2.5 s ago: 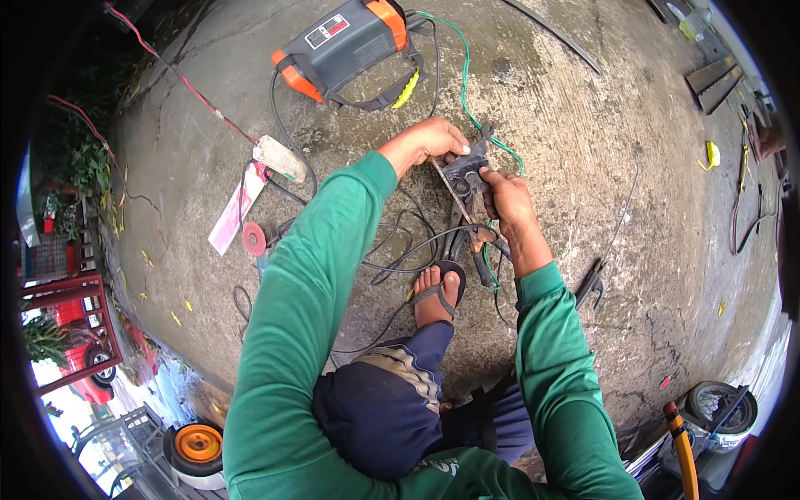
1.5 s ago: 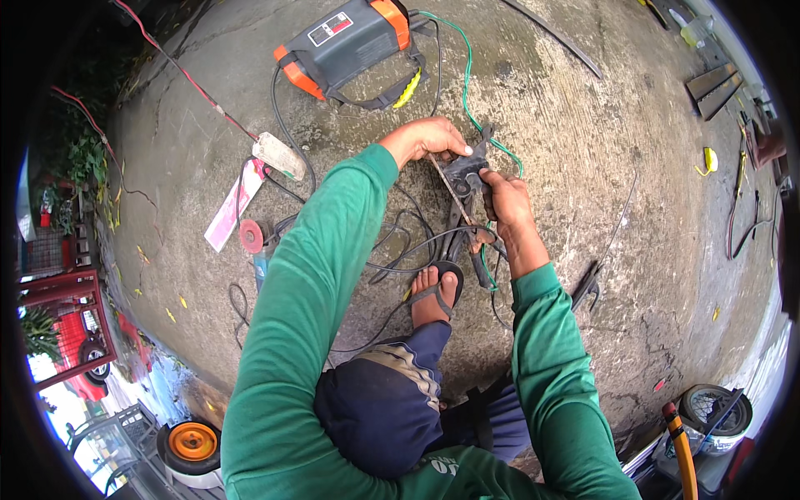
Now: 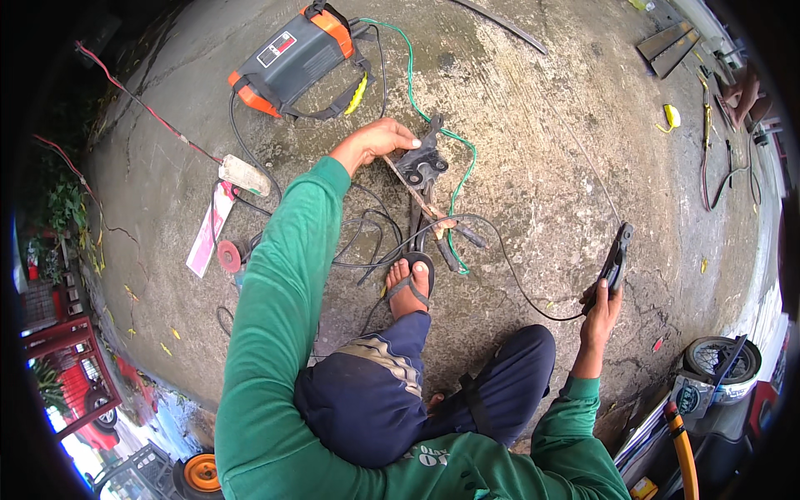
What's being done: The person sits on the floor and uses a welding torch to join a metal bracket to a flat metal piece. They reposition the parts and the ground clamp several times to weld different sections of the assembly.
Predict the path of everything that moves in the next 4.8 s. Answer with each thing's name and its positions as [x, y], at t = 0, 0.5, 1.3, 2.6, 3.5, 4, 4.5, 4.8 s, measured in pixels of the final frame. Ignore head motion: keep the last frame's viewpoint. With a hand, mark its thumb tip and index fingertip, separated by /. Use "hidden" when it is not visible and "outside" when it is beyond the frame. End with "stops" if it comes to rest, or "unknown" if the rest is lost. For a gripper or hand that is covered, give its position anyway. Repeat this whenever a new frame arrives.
black welding electrode holder with rod: [612, 265] [642, 351] [518, 380] [612, 309] [543, 373] [531, 357] [529, 353] [544, 343]
right hand: [605, 280]/[601, 279] [623, 373]/[632, 358] [538, 400]/[542, 358] [602, 334]/[624, 298] [554, 393]/[567, 352] [543, 378]/[552, 336] [541, 374]/[550, 332] [547, 371]/[563, 331]

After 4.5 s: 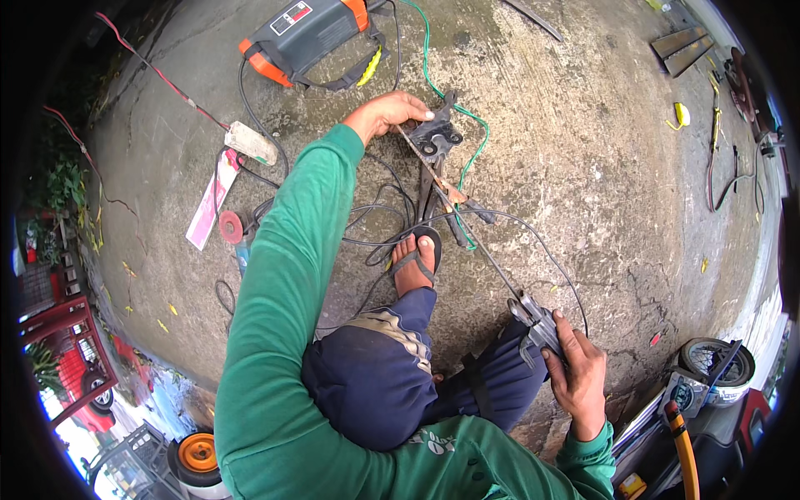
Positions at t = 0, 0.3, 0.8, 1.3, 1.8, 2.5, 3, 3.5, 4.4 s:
black welding electrode holder with rod: [542, 329] [557, 321] [544, 329] [545, 330] [548, 341] [577, 342] [526, 144] [486, 118] [490, 115]
right hand: [549, 355]/[560, 312] [554, 352]/[572, 312] [548, 355]/[561, 314] [549, 357]/[559, 316] [550, 362]/[564, 323] [568, 370]/[589, 327] [498, 173]/[513, 165] [455, 143]/[478, 136] [460, 139]/[481, 133]

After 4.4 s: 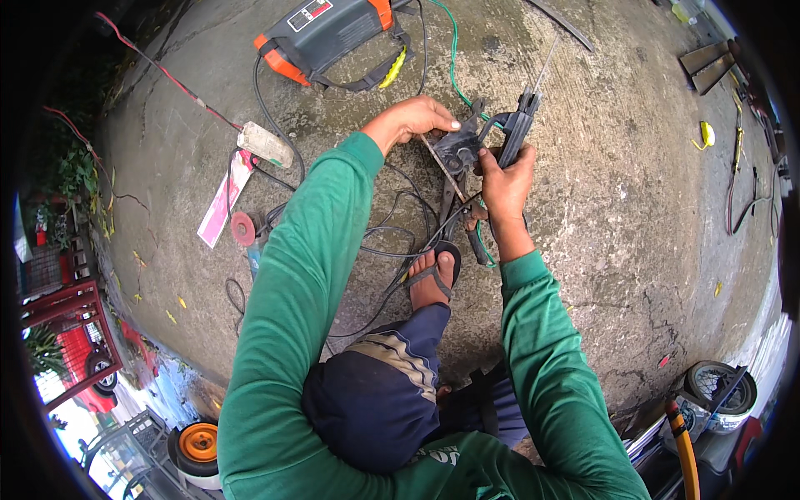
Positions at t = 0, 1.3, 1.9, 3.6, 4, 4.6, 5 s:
black welding electrode holder with rod: [518, 127] [520, 130] [518, 131] [646, 324] [607, 310] [601, 310] [598, 317]
right hand: [484, 150]/[507, 145] [484, 151]/[505, 148] [482, 152]/[503, 148] [630, 365]/[665, 309] [613, 364]/[638, 297] [610, 365]/[631, 297] [606, 370]/[626, 303]

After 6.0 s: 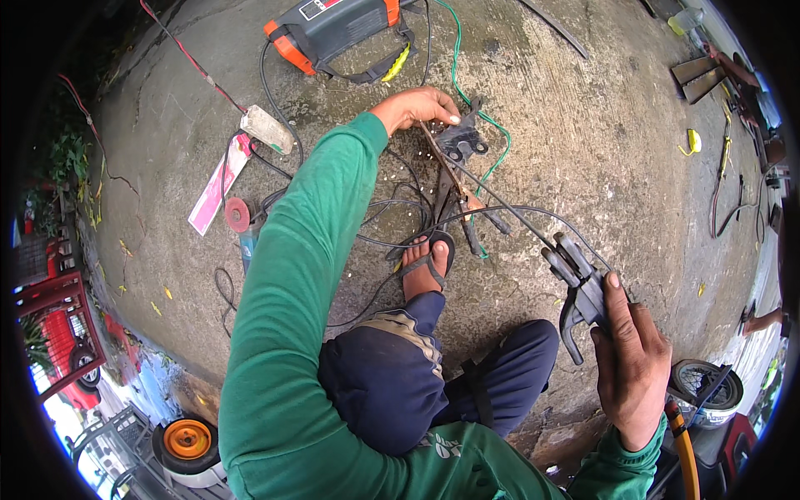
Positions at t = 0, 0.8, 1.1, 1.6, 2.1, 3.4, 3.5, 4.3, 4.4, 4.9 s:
black welding electrode holder with rod: [584, 290] [626, 314] [608, 296] [588, 287] [590, 290] [588, 289] [607, 276] [608, 295] [604, 292] [595, 282]
right hand: [607, 339]/[614, 273] [621, 357]/[646, 294] [614, 345]/[635, 281] [601, 337]/[614, 271] [605, 339]/[618, 274] [602, 337]/[616, 272] [612, 327]/[629, 266] [617, 343]/[638, 280] [612, 341]/[632, 277] [607, 332]/[625, 267]

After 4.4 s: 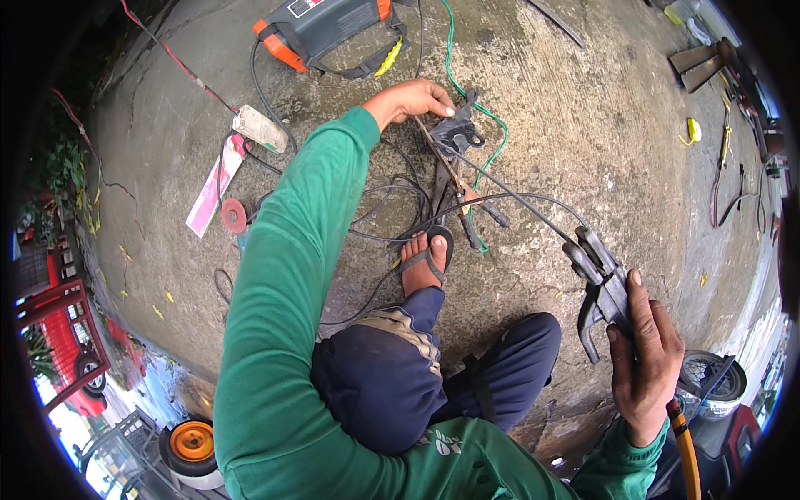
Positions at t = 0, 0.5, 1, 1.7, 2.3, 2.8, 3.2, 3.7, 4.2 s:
right hand: [614, 336]/[634, 271] [609, 328]/[626, 260] [611, 326]/[627, 261] [623, 327]/[647, 261] [618, 325]/[638, 260] [615, 324]/[633, 260] [618, 327]/[631, 262] [616, 329]/[635, 265] [612, 321]/[630, 258]

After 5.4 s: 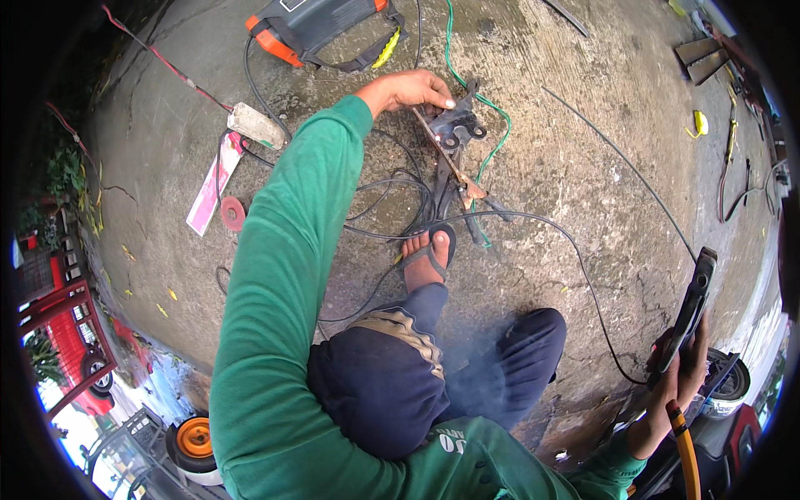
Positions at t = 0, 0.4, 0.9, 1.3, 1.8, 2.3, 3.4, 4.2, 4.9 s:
black welding electrode holder with rod: [688, 312] [642, 314] [612, 314] [587, 316] [578, 317] [578, 313] [636, 311] [663, 292] [605, 333]
dark metal bracket with holes: [458, 124] [458, 123] [456, 126] [452, 124] [455, 126] [455, 126] [451, 116] [442, 120] [521, 130]
metal arm with flat plate: [446, 174] [446, 174] [446, 174] [446, 174] [446, 174] [446, 174] [442, 170] [432, 171] [470, 161]
copper ground clamp with black handles: [472, 191] [472, 191] [472, 191] [472, 191] [472, 191] [472, 191] [465, 184] [444, 182] [477, 189]
left hand: [453, 108]/[450, 108] [452, 105]/[449, 106] [452, 109]/[448, 110] [447, 106]/[444, 108] [414, 181]/[410, 179] [444, 237]/[428, 219] [441, 220]/[420, 196] [434, 215]/[427, 207] [441, 185]/[439, 172]
right hand: [671, 344]/[694, 310] [637, 323]/[635, 314] [612, 316]/[608, 310] [590, 316]/[582, 307] [582, 316]/[574, 306] [580, 313]/[576, 303] [640, 309]/[639, 299] [666, 293]/[661, 277] [607, 328]/[598, 325]

